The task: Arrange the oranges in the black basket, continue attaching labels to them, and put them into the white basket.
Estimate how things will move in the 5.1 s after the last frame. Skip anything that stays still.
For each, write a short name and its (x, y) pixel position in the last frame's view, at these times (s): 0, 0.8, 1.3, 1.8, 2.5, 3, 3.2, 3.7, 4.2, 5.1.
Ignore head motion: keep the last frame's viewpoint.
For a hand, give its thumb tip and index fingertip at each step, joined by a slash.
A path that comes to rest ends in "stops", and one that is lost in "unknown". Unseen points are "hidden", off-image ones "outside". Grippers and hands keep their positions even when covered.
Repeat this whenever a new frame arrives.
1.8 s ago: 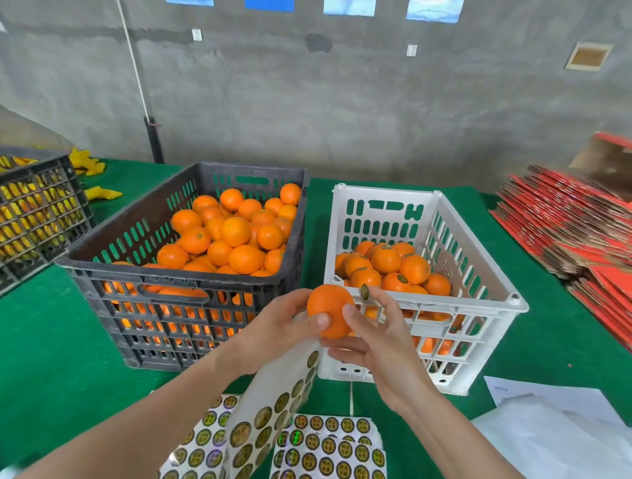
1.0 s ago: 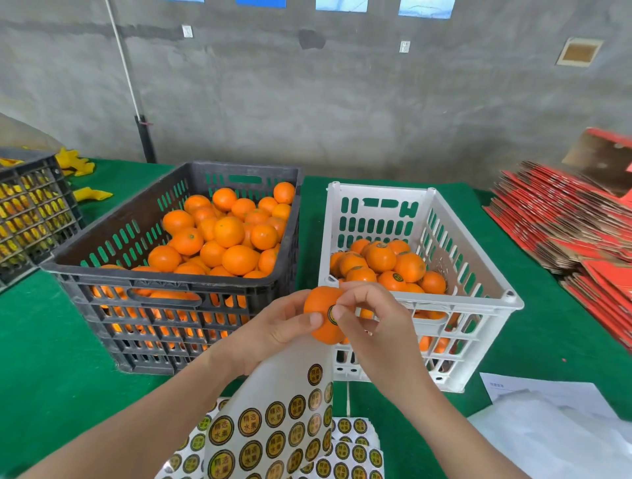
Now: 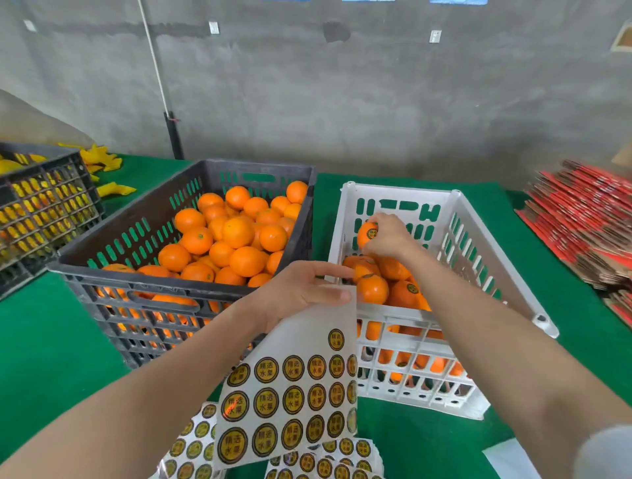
white sheet of round labels: (291, 380) (297, 348) (278, 402) (271, 421) outside stops
orange: (371, 237) (355, 246) stops
orange: (238, 231) (238, 231) (238, 231) (238, 231) (238, 231) (238, 231) (237, 230) (225, 200) (239, 210) (419, 220)
round gold label: (336, 340) (336, 318) (317, 361) (304, 389) (272, 320) (265, 266) (263, 249) (259, 213) (256, 224) (425, 221)
left hand: (351, 296)/(357, 276) (337, 282)/(330, 291) (313, 304)/(317, 334) (308, 330)/(292, 364) (300, 368)/(302, 362) (234, 224)/(227, 203) (238, 244)/(243, 217) (230, 203)/(237, 186) (245, 191)/(271, 191) (377, 257)/(389, 252)
right hand: (364, 249)/(368, 224) (343, 323)/(356, 309) (316, 360)/(315, 347) (311, 373)/(308, 380) (281, 318)/(272, 318) (234, 245)/(236, 196) (236, 250)/(234, 199) (252, 221)/(255, 208) (254, 217)/(249, 221) (402, 238)/(416, 198)

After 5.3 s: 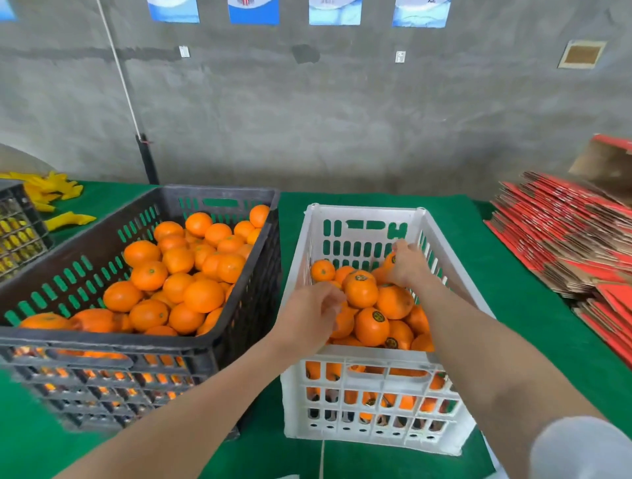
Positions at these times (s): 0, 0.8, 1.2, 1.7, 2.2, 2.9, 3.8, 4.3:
white sheet of round labels: outside outside outside outside outside outside (264, 446) (264, 446)
orange: (393, 265) (405, 276) stops
orange: (203, 295) (203, 295) (203, 295) (203, 295) (203, 295) (203, 295) (198, 298) (200, 265)
round gold label: hidden outside outside outside outside (247, 475) (212, 311) (197, 241)
left hand: (336, 298)/(347, 295) (251, 353)/(275, 348) outside/(254, 431) (245, 454)/(253, 447) (238, 461)/(246, 468) outside/(254, 470) (192, 284)/(202, 270) (192, 272)/(208, 245)
right hand: (374, 272)/(393, 250) (257, 424)/(275, 446) outside (262, 471)/(253, 457) outside/(240, 472) (262, 457)/(257, 471) (206, 282)/(189, 246) (210, 252)/(210, 242)

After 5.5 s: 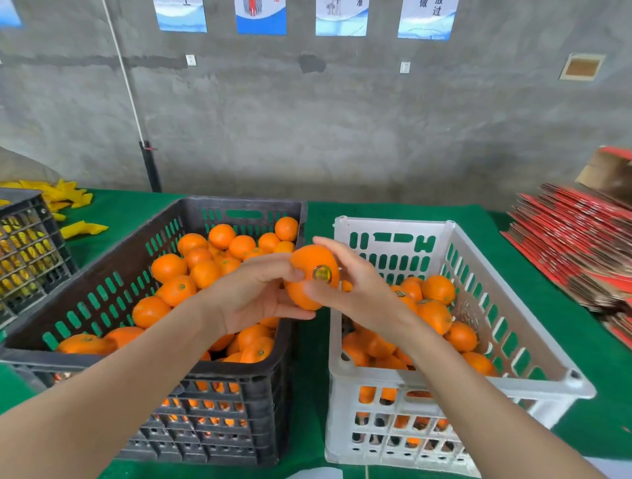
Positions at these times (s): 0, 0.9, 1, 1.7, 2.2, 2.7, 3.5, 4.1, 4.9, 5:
white sheet of round labels: (316, 474) (316, 474) (316, 474) outside outside outside outside stops
orange: (312, 276) (366, 284) stops
orange: (178, 290) (178, 290) (178, 290) (178, 290) (178, 290) (178, 290) (177, 290) (196, 270) (300, 307) (318, 309)
round gold label: (322, 275) (367, 280) stops
round gold label: hidden outside outside outside outside outside (236, 358) (206, 285) (308, 317) (332, 320)
left hand: (315, 282)/(325, 265) (261, 292)/(269, 287) (257, 295)/(265, 291) outside outside outside (171, 304)/(183, 279) (195, 272)/(217, 247) (297, 308)/(305, 283) (316, 312)/(324, 288)
right hand: (298, 285)/(303, 237) (301, 346)/(309, 366) (271, 461)/(279, 461) outside/(283, 462) outside (311, 475)/outside (203, 324)/(189, 273) (223, 281)/(226, 280) (299, 298)/(324, 252) (319, 305)/(352, 237)

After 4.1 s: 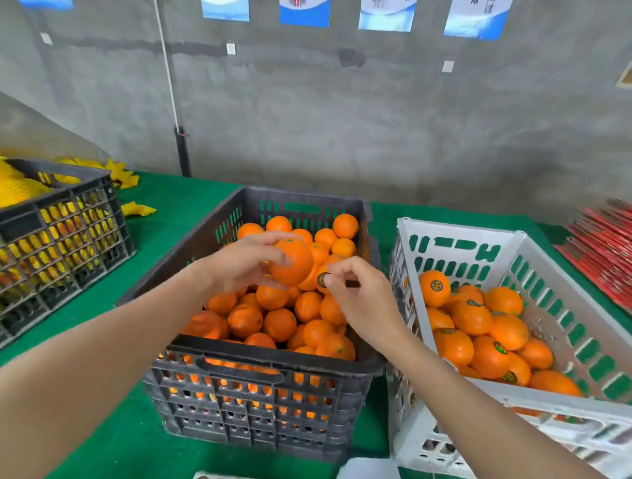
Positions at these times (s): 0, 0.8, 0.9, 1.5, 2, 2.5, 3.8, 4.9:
white sheet of round labels: (368, 470) (368, 470) (368, 470) (368, 470) (368, 470) outside outside outside
orange: (290, 262) (430, 311) (446, 315) (483, 286) (483, 294) stops
orange: (221, 300) (221, 300) (221, 300) (221, 300) (221, 300) (221, 300) (221, 300) (246, 321)
round gold label: (324, 279) (490, 327) (503, 332) hidden hidden hidden hidden hidden
left hand: (291, 264)/(307, 240) (431, 312)/(411, 286) (453, 318)/(433, 292) (433, 321)/(454, 315) (426, 335)/(444, 327) outside/(391, 438) outside (256, 338)/(257, 336)
right hand: (324, 276)/(324, 275) (435, 303)/(463, 258) (454, 311)/(482, 244) (471, 294)/(480, 269) (447, 422)/(469, 449) outside/(361, 454) outside (308, 306)/(291, 275)

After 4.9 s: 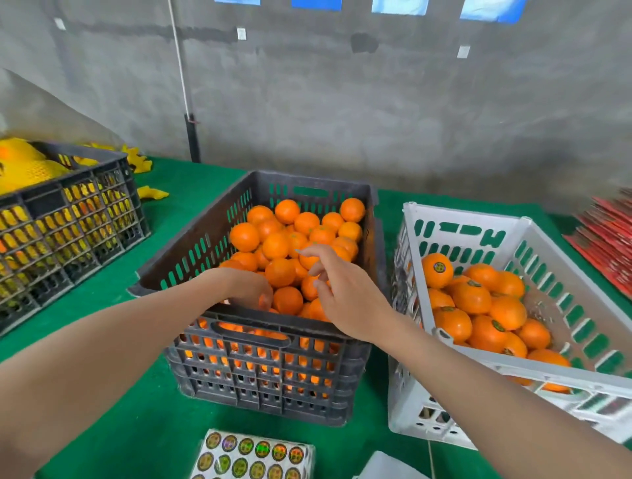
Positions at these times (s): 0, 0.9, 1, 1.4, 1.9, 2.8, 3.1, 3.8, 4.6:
white sheet of round labels: (389, 469) (389, 469) (389, 469) (389, 469) (389, 469) (389, 469) (389, 469) outside (374, 478)
orange: (255, 296) (358, 257) (357, 254) (386, 273) (415, 298) (456, 256) hidden hidden hidden
round gold label: hidden (413, 191) (411, 238) (419, 282) (452, 315) hidden hidden hidden hidden
left hand: (264, 310)/(265, 310) (391, 265)/(383, 236) (382, 239)/(374, 234) (405, 263)/(409, 252) (443, 295)/(432, 272) (453, 299)/(454, 282) (442, 285)/(450, 287) (400, 469)/(388, 396) (378, 464)/(379, 469)
right hand: (313, 278)/(298, 249) (389, 246)/(413, 193) (408, 243)/(413, 230) (414, 272)/(424, 281) (442, 299)/(493, 230) (457, 273)/(461, 237) (502, 258)/(493, 265) (394, 448)/(400, 439) outside

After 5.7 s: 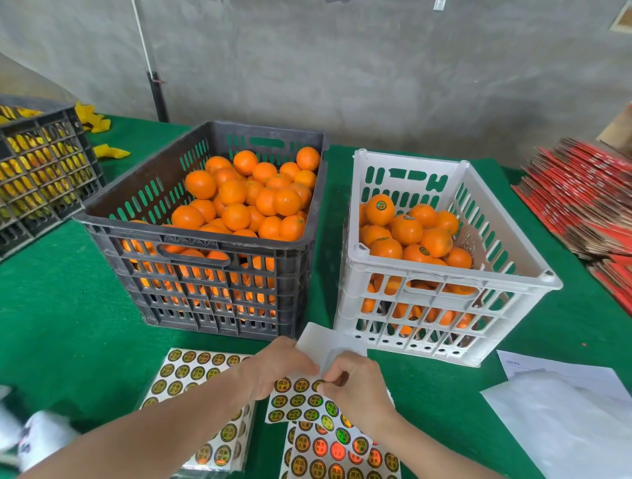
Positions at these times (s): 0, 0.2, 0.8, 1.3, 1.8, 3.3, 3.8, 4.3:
white sheet of round labels: (316, 382) (316, 392) (340, 391) stops
orange: hidden hidden hidden hidden (158, 224) (391, 238) (409, 223) (408, 197)
round gold label: (318, 386) (318, 392) (315, 306) hidden hidden (399, 244) (412, 228) hidden
left hand: (316, 373)/(314, 367) (312, 380)/(311, 377) (312, 362)/(303, 321) (189, 216)/(198, 218) (177, 245)/(161, 245) (393, 260)/(394, 205) (383, 230)/(390, 217) (395, 234)/(397, 217)
right hand: (320, 385)/(325, 391) (323, 391)/(331, 401) (320, 312)/(316, 311) (232, 216)/(211, 207) (236, 222)/(208, 212) (396, 237)/(401, 236) (395, 243)/(408, 194) (400, 213)/(407, 183)

